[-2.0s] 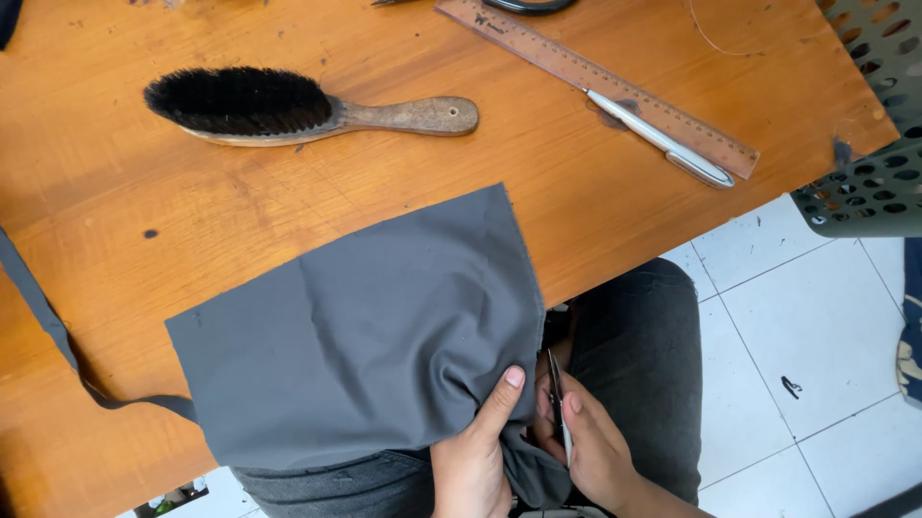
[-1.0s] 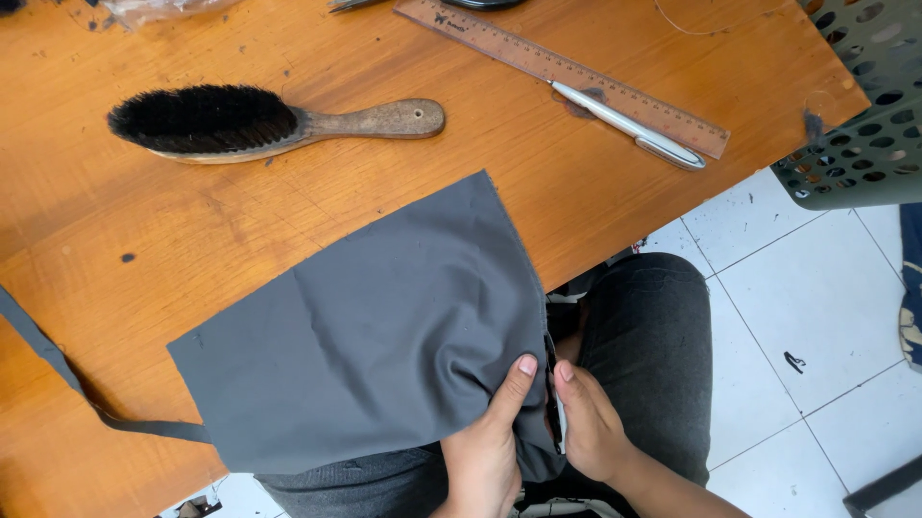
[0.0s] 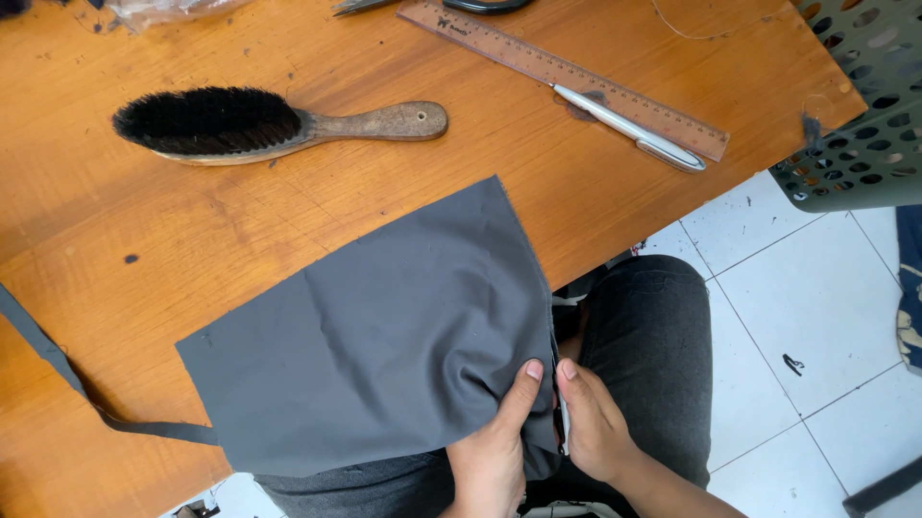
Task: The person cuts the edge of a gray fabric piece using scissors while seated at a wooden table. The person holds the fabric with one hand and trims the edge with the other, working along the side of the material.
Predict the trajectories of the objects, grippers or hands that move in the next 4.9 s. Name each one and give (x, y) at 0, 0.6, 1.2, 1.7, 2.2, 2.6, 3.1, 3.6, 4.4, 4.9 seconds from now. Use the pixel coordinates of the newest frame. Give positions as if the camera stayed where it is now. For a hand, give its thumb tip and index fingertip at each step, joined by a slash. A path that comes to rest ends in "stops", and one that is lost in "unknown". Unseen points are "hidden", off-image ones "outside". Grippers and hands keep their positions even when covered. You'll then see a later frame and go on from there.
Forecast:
small white-handled scissors: (560, 397) (566, 405) (568, 406) (568, 406) (566, 407) (565, 409) (566, 408) (565, 409) (560, 417) (559, 415)
left hand: (533, 364)/(483, 329) (532, 363)/(486, 340) (539, 364)/(522, 380) (532, 366)/(491, 342) (531, 366)/(497, 352) (531, 366)/(490, 345) (532, 366)/(491, 347) (532, 365)/(507, 370) (528, 362)/(503, 366) (529, 362)/(512, 375)
right hand: (564, 360)/(556, 410) (567, 371)/(556, 425) (568, 369)/(555, 423) (568, 369)/(557, 423) (566, 371)/(555, 423) (566, 375)/(556, 424) (566, 375)/(554, 425) (567, 377)/(555, 426) (560, 385)/(549, 447) (559, 385)/(547, 444)

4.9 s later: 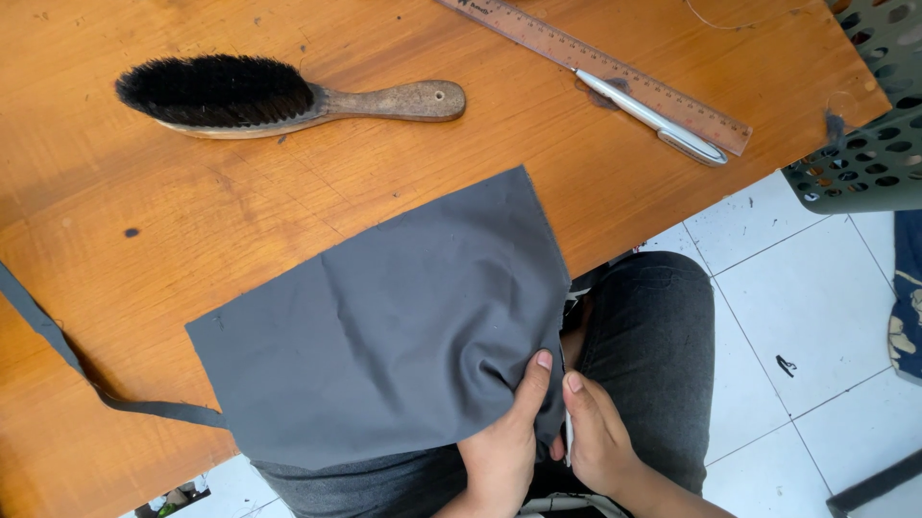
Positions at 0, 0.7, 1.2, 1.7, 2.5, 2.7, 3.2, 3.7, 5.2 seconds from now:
left hand: (541, 351)/(522, 364) (542, 353)/(523, 375) (547, 356)/(527, 396) (547, 357)/(534, 394) (547, 360)/(535, 393) (551, 359)/(549, 403) (551, 362)/(534, 374) (549, 361)/(525, 353) (552, 363)/(533, 369)

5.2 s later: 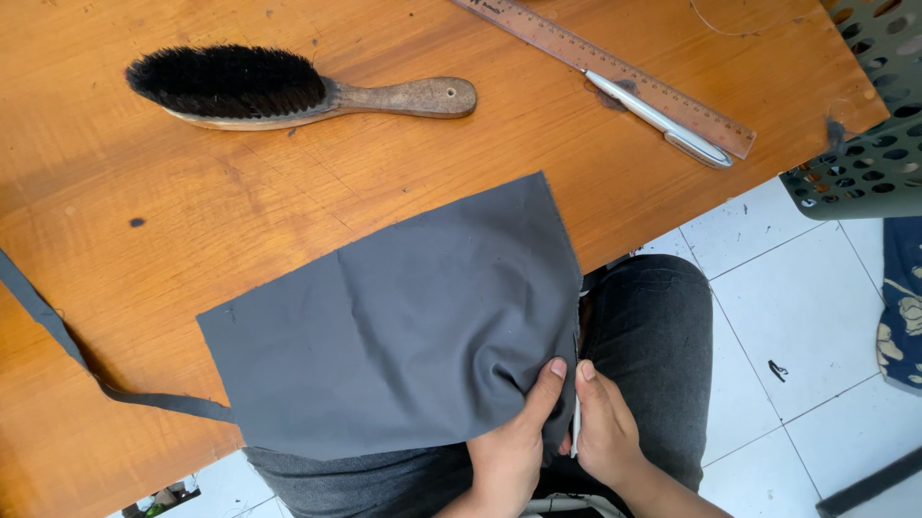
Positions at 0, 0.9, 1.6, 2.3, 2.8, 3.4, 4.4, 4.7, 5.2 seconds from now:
small white-handled scissors: (576, 396) (578, 398) (576, 394) (574, 395) (585, 397) (580, 383) (583, 368) stops
left hand: (559, 360)/(539, 365) (553, 364)/(523, 346) (557, 365)/(546, 403) (559, 367)/(544, 407) (561, 365)/(565, 406) (562, 349)/(508, 307) stops
right hand: (584, 362)/(560, 433) (589, 368)/(558, 441) (586, 363)/(566, 427) (582, 363)/(564, 424) (601, 371)/(570, 416) (587, 352)/(569, 403) (587, 333)/(581, 382) (590, 332)/(568, 380) (590, 335)/(579, 384)

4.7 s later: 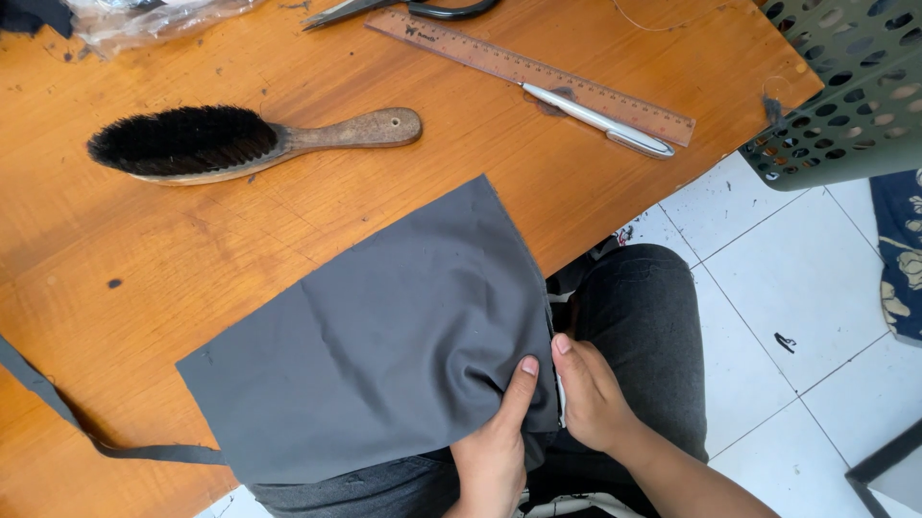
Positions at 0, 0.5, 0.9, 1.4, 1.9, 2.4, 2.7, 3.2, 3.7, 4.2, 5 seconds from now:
small white-handled scissors: (558, 371) (557, 372) (559, 373) (561, 377) (560, 377) (560, 376) (560, 376) (560, 376) (558, 377) (581, 370) (564, 370)
left hand: (527, 360)/(475, 325) (527, 363)/(472, 326) (527, 364)/(477, 331) (526, 364)/(498, 345) (528, 366)/(500, 344) (530, 367)/(496, 341) (532, 368)/(486, 334) stops
right hand: (557, 335)/(544, 385) (558, 338)/(555, 387) (558, 338)/(550, 388) (563, 341)/(557, 398) (562, 342)/(556, 398) (562, 342)/(557, 396) (562, 342)/(559, 394) (561, 342)/(558, 393) (559, 343)/(560, 392) (588, 352)/(570, 387) (570, 351)/(560, 396)

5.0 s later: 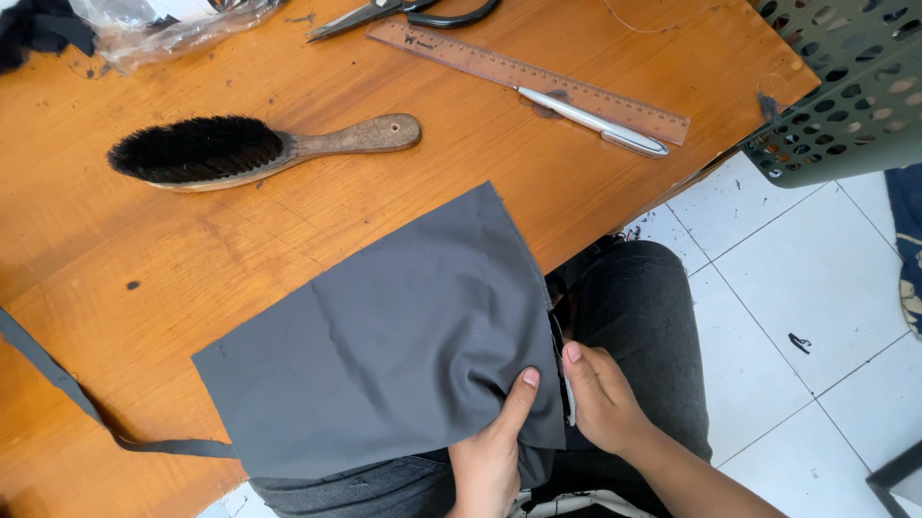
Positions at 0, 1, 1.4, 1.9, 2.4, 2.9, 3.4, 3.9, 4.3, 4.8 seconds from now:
left hand: (530, 371)/(479, 332) (531, 376)/(475, 337) (530, 377)/(476, 340) (529, 379)/(483, 344) (529, 379)/(478, 343) (530, 380)/(476, 343) (529, 381)/(484, 347) (529, 381)/(496, 352) stops
right hand: (568, 347)/(559, 391) (565, 328)/(565, 378) (566, 329)/(532, 374) (566, 335)/(550, 392) (563, 335)/(553, 399) (563, 333)/(555, 401) (562, 336)/(555, 402) (564, 334)/(553, 392) stops

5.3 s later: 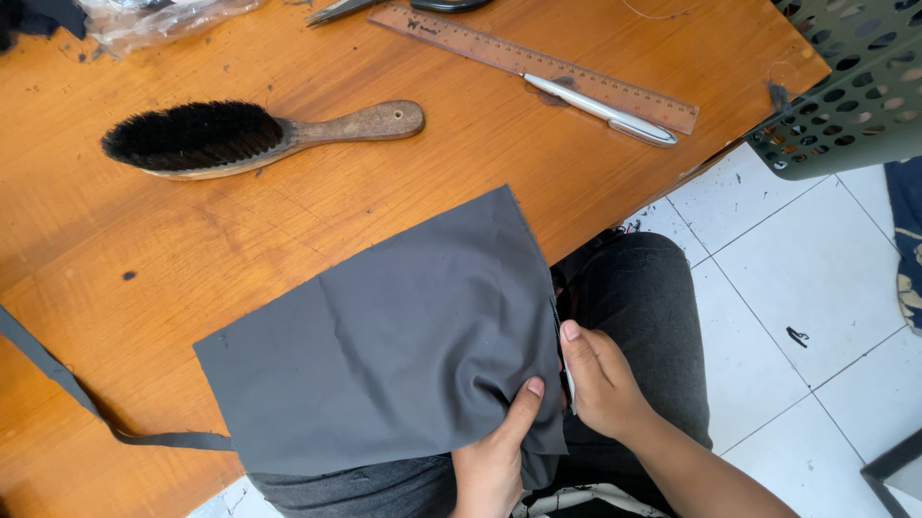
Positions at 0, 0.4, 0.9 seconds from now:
left hand: (535, 379)/(497, 344) (534, 382)/(484, 343) (534, 382)/(521, 364)

